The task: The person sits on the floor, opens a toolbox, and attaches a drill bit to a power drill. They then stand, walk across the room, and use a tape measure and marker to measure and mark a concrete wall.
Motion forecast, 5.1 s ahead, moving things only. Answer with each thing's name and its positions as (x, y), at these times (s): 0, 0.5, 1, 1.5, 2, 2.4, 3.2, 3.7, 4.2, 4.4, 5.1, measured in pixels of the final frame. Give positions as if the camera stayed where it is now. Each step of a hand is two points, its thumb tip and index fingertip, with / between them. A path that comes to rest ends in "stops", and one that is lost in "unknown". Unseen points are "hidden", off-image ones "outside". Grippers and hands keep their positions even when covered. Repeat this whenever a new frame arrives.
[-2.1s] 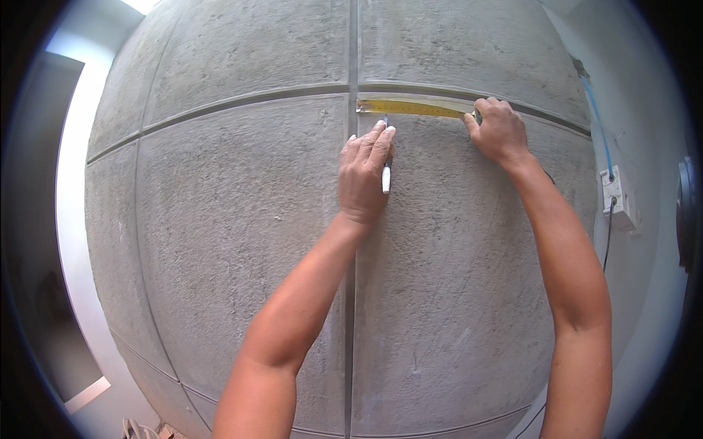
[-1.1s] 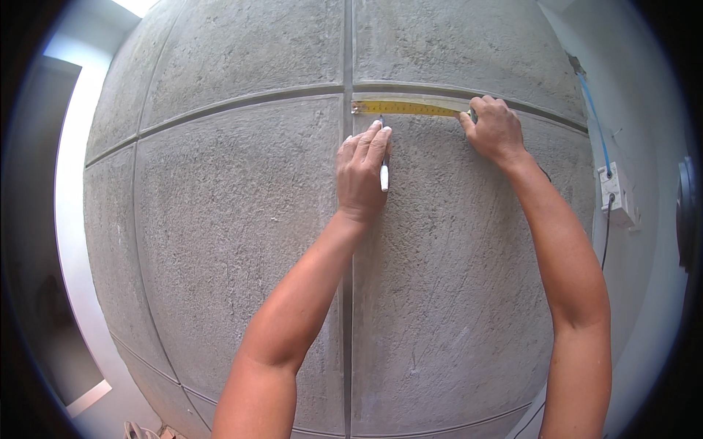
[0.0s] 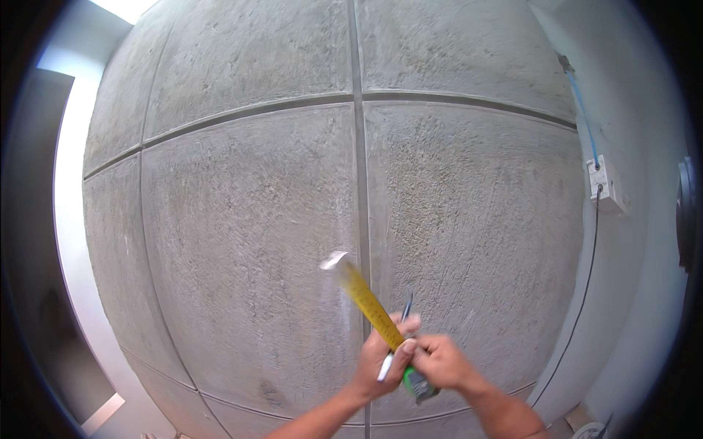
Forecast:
green tape measure with yellow blade: (415, 380) outside outside (417, 265) (419, 230) (418, 232) (421, 233) (420, 233) (420, 234) (421, 233) (408, 236)
black marker with white cap: (395, 340) (339, 424) (368, 410) (527, 271) (506, 202) (453, 122) (431, 114) (430, 115) (429, 116) (431, 117) (432, 132)
left hand: (413, 344)/(411, 320) (348, 410)/(360, 413) (342, 420)/(345, 415) (410, 194)/(425, 227) (401, 166)/(416, 192) (403, 166)/(417, 194) (405, 168)/(415, 192) (404, 167)/(417, 192) (402, 166)/(417, 193) (403, 166)/(417, 193) (365, 178)/(391, 198)
right hand: (406, 347)/(401, 348) (362, 419)/(361, 410) (386, 406)/(386, 403) (509, 268)/(505, 263) (481, 199)/(475, 200) (439, 112)/(427, 116) (410, 113)/(409, 115) (411, 113)/(410, 115) (411, 115)/(410, 116) (413, 115)/(411, 116) (408, 125)/(406, 123)

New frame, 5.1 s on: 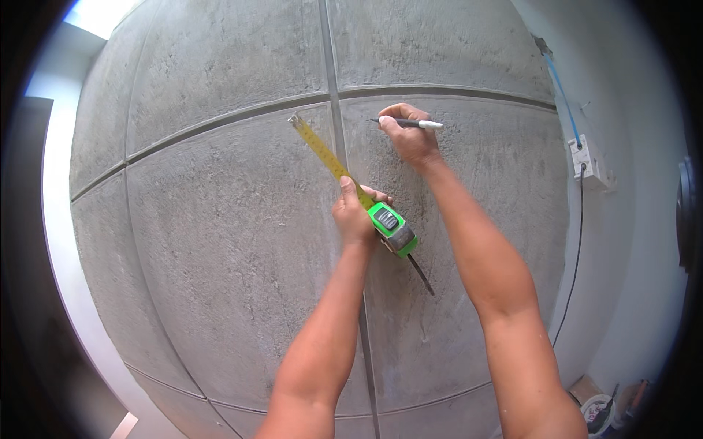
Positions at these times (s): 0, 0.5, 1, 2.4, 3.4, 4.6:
green tape measure with yellow blade: (391, 228) (392, 231) (392, 231) (361, 247) (349, 228) (350, 228)
black marker with white cap: (408, 123) (403, 123) (406, 120) (427, 120) (417, 114) (342, 104)
left hand: (344, 175)/(371, 192) (348, 174)/(375, 194) (350, 174)/(375, 194) (326, 181)/(349, 208) (328, 166)/(341, 192) (328, 165)/(342, 193)
right hand: (384, 118)/(381, 116) (379, 120)/(378, 117) (378, 118)/(378, 115) (402, 115)/(396, 114) (390, 114)/(387, 114) (323, 118)/(327, 113)

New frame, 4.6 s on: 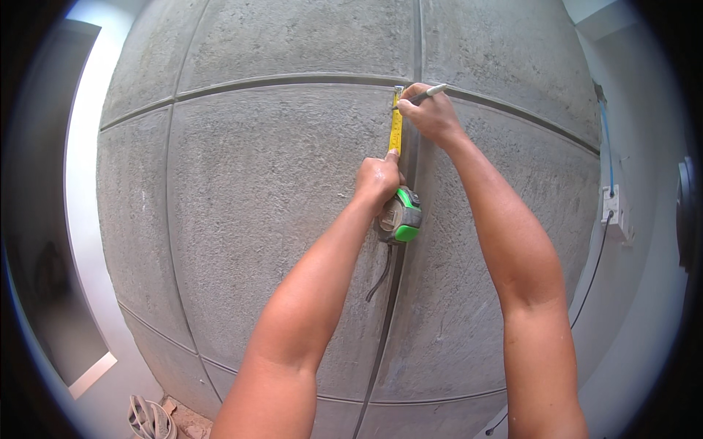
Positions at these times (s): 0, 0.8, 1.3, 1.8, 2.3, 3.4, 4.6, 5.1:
green tape measure with yellow blade: (401, 215) (386, 213) (293, 154) (298, 141) (299, 142) (300, 143) (299, 142) (288, 147)
black marker with white cap: (421, 97) (453, 94) (489, 124) (456, 109) (426, 102) (424, 102) (424, 102) (462, 282)
left hand: (395, 150)/(400, 180) (392, 140)/(394, 170) (344, 123)/(317, 138) (349, 114)/(318, 122) (351, 114)/(322, 120) (352, 114)/(322, 123) (351, 115)/(321, 123) (342, 117)/(313, 123)
right hand: (401, 104)/(403, 100) (423, 90)/(422, 91) (464, 115)/(462, 117) (431, 105)/(429, 107) (403, 103)/(402, 103) (403, 104)/(401, 105) (403, 104)/(402, 104) (425, 277)/(420, 279)

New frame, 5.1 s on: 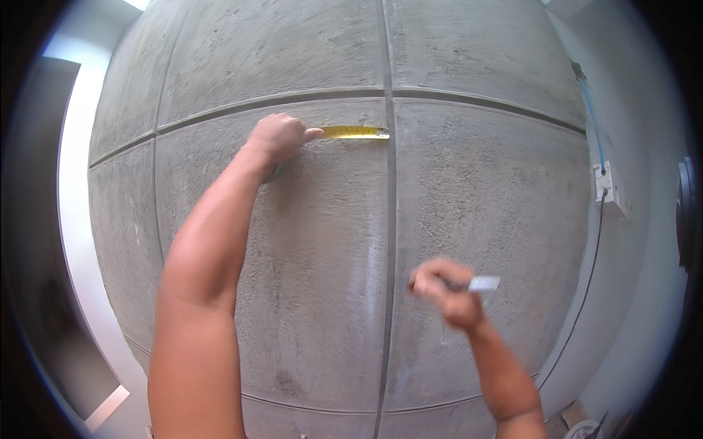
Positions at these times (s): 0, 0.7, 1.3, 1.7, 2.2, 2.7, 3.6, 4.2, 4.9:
green tape measure with yellow blade: (275, 169) outside outside outside (331, 426) (328, 419) stops
black marker with white cap: (461, 285) (442, 428) outside outside outside outside (401, 413) stops
left hand: (324, 133)/(297, 142) outside outside outside (354, 416)/(335, 423) (352, 407)/(332, 416) stops
right hand: (423, 285)/(418, 287) outside outside outside outside outside (391, 411)/(391, 406) stops

